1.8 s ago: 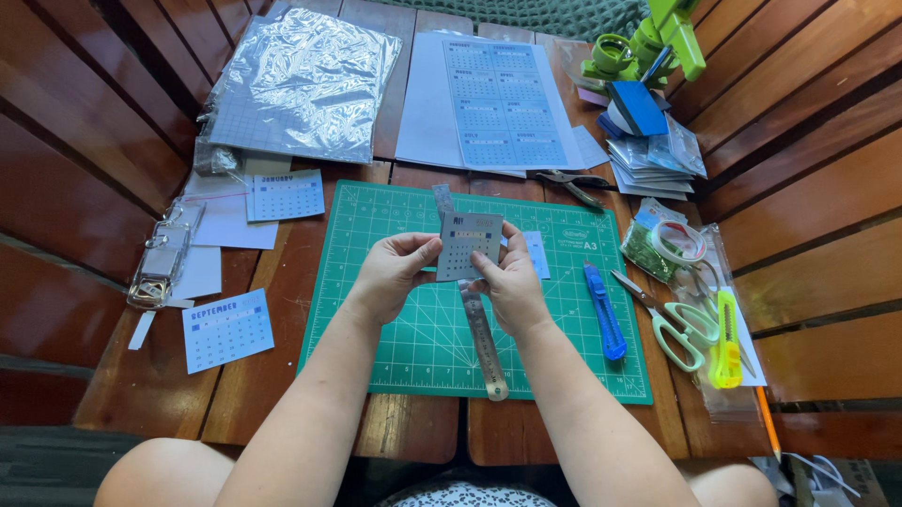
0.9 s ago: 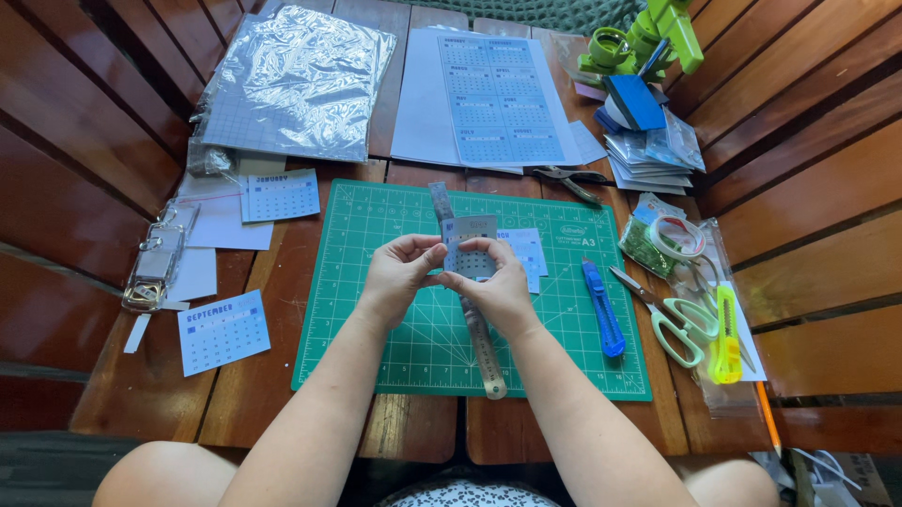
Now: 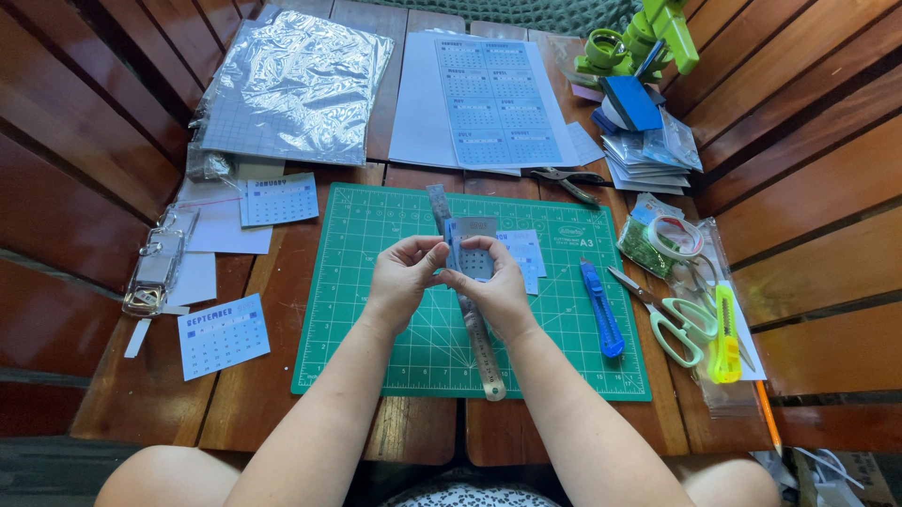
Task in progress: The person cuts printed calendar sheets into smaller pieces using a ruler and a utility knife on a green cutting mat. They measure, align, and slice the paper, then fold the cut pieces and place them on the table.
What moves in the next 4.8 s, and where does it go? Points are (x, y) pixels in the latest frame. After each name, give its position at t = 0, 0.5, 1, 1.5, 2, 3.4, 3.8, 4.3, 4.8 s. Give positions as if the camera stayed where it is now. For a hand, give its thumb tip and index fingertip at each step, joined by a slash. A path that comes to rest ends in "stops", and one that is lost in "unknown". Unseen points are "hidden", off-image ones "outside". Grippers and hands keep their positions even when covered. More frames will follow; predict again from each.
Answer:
right hand: (441, 272)/(464, 244) (442, 272)/(465, 243) (444, 273)/(465, 242) (463, 267)/(470, 239) (444, 268)/(466, 241) (446, 270)/(464, 250) (445, 269)/(465, 245) (454, 264)/(468, 246) (465, 258)/(468, 245)

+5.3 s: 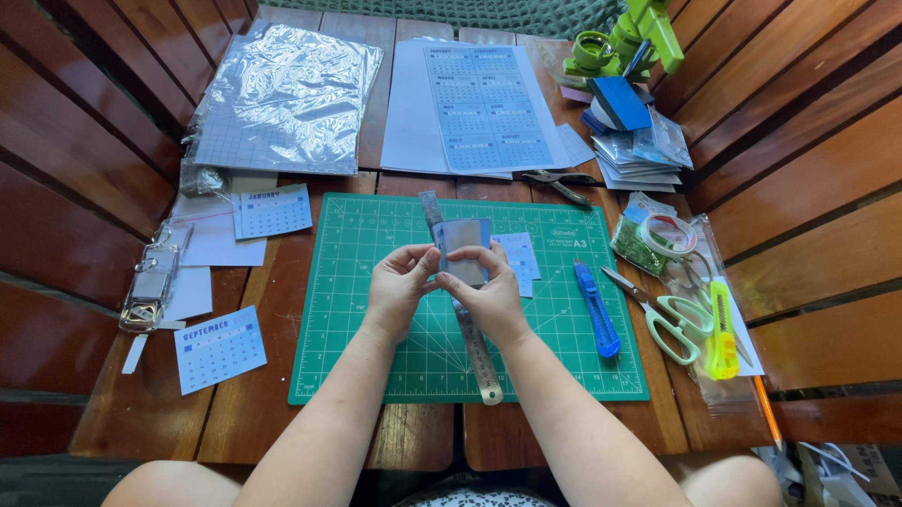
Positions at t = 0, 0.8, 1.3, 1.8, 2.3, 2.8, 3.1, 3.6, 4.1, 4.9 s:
stack of small blue calendar cards: (464, 251) (465, 250) (463, 251) (463, 250) (464, 250) (459, 250) (459, 252) (440, 254) (415, 257) (409, 256)
January and March calendar cards: (519, 259) (519, 259) (519, 259) (519, 259) (519, 259) (519, 259) (519, 259) (519, 259) (519, 259) (488, 266)
left hand: (435, 250)/(437, 248) (437, 249)/(438, 248) (436, 249)/(437, 247) (439, 250)/(441, 248) (437, 250)/(438, 249) (429, 242)/(438, 249) (439, 245)/(441, 248) (443, 255)/(437, 259) (399, 264)/(400, 257) (395, 262)/(392, 254)
right hand: (438, 275)/(450, 255) (446, 269)/(457, 261) (441, 273)/(459, 261) (455, 271)/(456, 261) (444, 273)/(461, 262) (449, 262)/(458, 257) (460, 257)/(458, 260) (444, 290)/(434, 279) (497, 291)/(495, 228) (498, 290)/(497, 233)

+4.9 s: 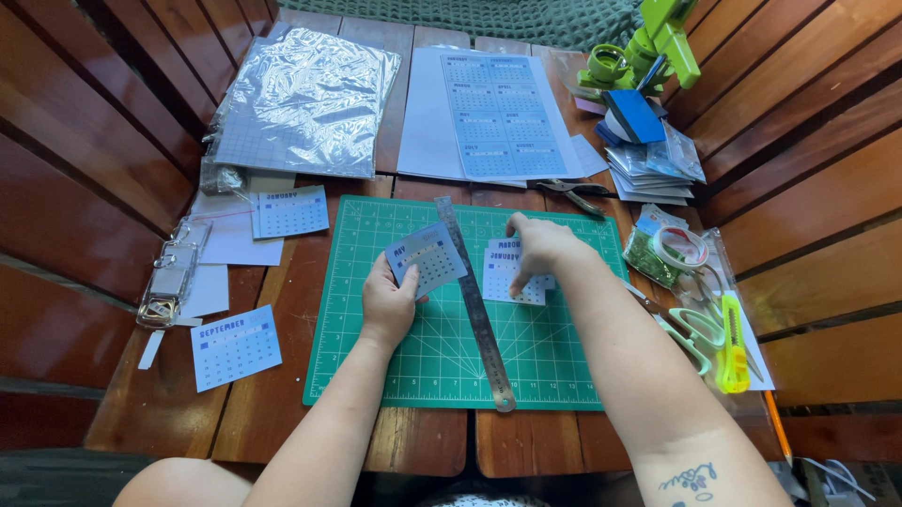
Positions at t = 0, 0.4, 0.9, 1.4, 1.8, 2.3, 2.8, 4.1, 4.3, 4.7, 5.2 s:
stack of small blue calendar cards: (427, 259) (431, 259) (422, 257) (403, 258) (419, 249) (453, 236) (459, 261) (472, 266) stops
January and March calendar cards: (510, 272) (498, 255) (410, 256) (393, 268) (400, 258) (432, 245) hidden hidden hidden hidden hidden
steel ruler: (474, 301) (474, 301) (474, 301) (498, 283) (516, 271) (522, 276) (528, 281) stops
left hand: (413, 265)/(410, 256) (409, 260)/(418, 252) (410, 260)/(405, 252) (394, 258)/(388, 247) (406, 252)/(401, 239) (440, 248)/(427, 247) (435, 268)/(416, 220) (445, 279)/(449, 248) (451, 276)/(455, 256) (451, 271)/(450, 258) (455, 272)/(465, 236)
right hand: (512, 296)/(512, 239) (522, 260)/(509, 243) (463, 250)/(467, 229) (491, 300)/(469, 282) (479, 288)/(505, 252) (478, 244)/(492, 232) (467, 273)/(482, 224) (492, 279)/(516, 236) (486, 275)/(500, 239) (480, 267)/(481, 254) (484, 274)/(478, 251)

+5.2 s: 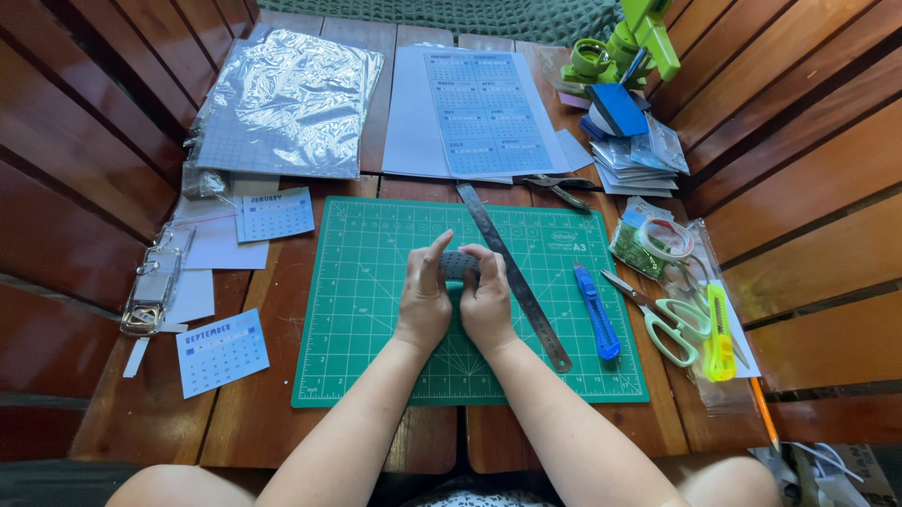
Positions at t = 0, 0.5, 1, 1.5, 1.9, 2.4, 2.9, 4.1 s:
stack of small blue calendar cards: (457, 266) (458, 257) (461, 270) (460, 272) (459, 270) (456, 274) (451, 293) (416, 269)
left hand: (441, 270)/(449, 234) (438, 263)/(454, 229) (441, 274)/(454, 250) (443, 277)/(455, 256) (448, 273)/(455, 259) (445, 276)/(450, 260) (450, 291)/(446, 287) (406, 265)/(400, 264)
right hand: (471, 272)/(463, 249) (474, 258)/(464, 245) (471, 275)/(467, 258) (472, 279)/(468, 262) (471, 274)/(464, 262) (471, 280)/(465, 261) (454, 291)/(460, 229) (452, 279)/(458, 267)

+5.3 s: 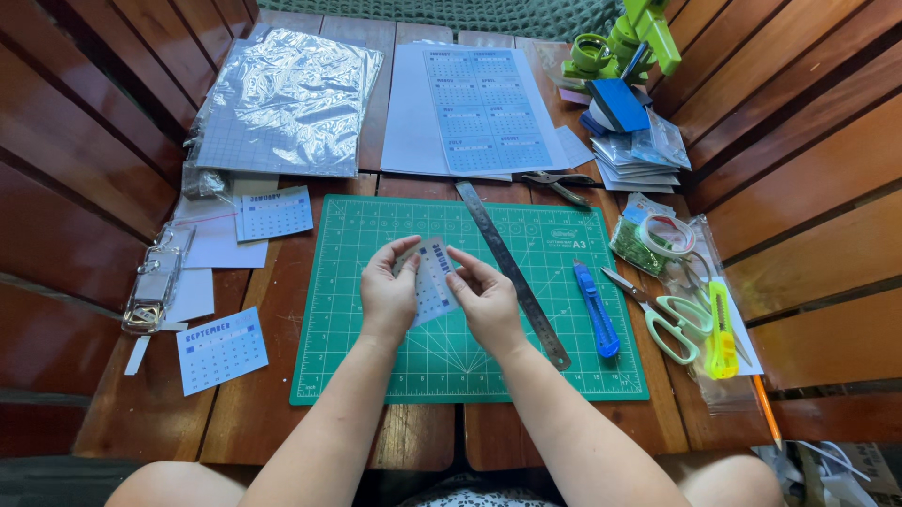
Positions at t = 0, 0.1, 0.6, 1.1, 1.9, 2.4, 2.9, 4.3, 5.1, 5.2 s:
steel ruler: (513, 276) (513, 276) (513, 276) (513, 276) (513, 276) (513, 276) (513, 276) (465, 260) (452, 279) (452, 277)
left hand: (416, 255)/(420, 239) (423, 259)/(426, 242) (424, 258)/(426, 241) (428, 257)/(432, 242) (431, 257)/(433, 242) (410, 251)/(409, 238) (416, 264)/(410, 256) (437, 288)/(419, 274) (440, 291)/(421, 256) (442, 293)/(422, 257)
right hand: (444, 276)/(447, 250) (446, 272)/(448, 244) (448, 269)/(452, 248) (450, 266)/(454, 245) (453, 259)/(457, 247) (458, 281)/(458, 275) (460, 286)/(456, 283) (496, 330)/(496, 289) (475, 336)/(472, 308) (477, 334)/(472, 308)

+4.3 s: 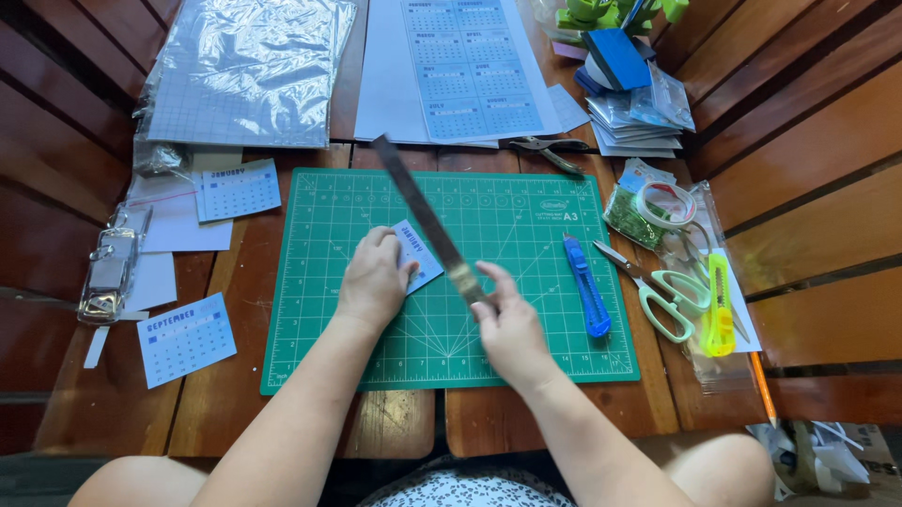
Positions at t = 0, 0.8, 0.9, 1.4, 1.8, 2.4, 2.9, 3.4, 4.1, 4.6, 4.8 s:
stack of small blue calendar cards: (413, 256) (404, 261) (404, 262) (404, 266) (405, 267) (406, 266) (404, 268) (406, 268) (361, 252) stops
steel ruler: (437, 237) (426, 257) (425, 256) (427, 256) (428, 256) (428, 255) (427, 256) (429, 259) stops
blue utility knife: (586, 286) (586, 286) (586, 286) (586, 286) (586, 286) (586, 286) (586, 286) (586, 286) (582, 280) (463, 231) (433, 235)
left hand: (417, 264)/(397, 250) (419, 268)/(398, 230) (421, 270)/(399, 232) (423, 272)/(401, 233) (424, 273)/(400, 232) (427, 273)/(401, 232) (425, 273)/(399, 232) (428, 278)/(399, 234) stops
right hand: (476, 311)/(475, 266) (455, 316)/(452, 286) (457, 314)/(453, 286) (458, 315)/(453, 286) (458, 314)/(453, 286) (460, 314)/(455, 289) (460, 314)/(454, 290) (460, 316)/(452, 290) (575, 303)/(593, 282) (466, 253)/(456, 213) (437, 244)/(424, 218)

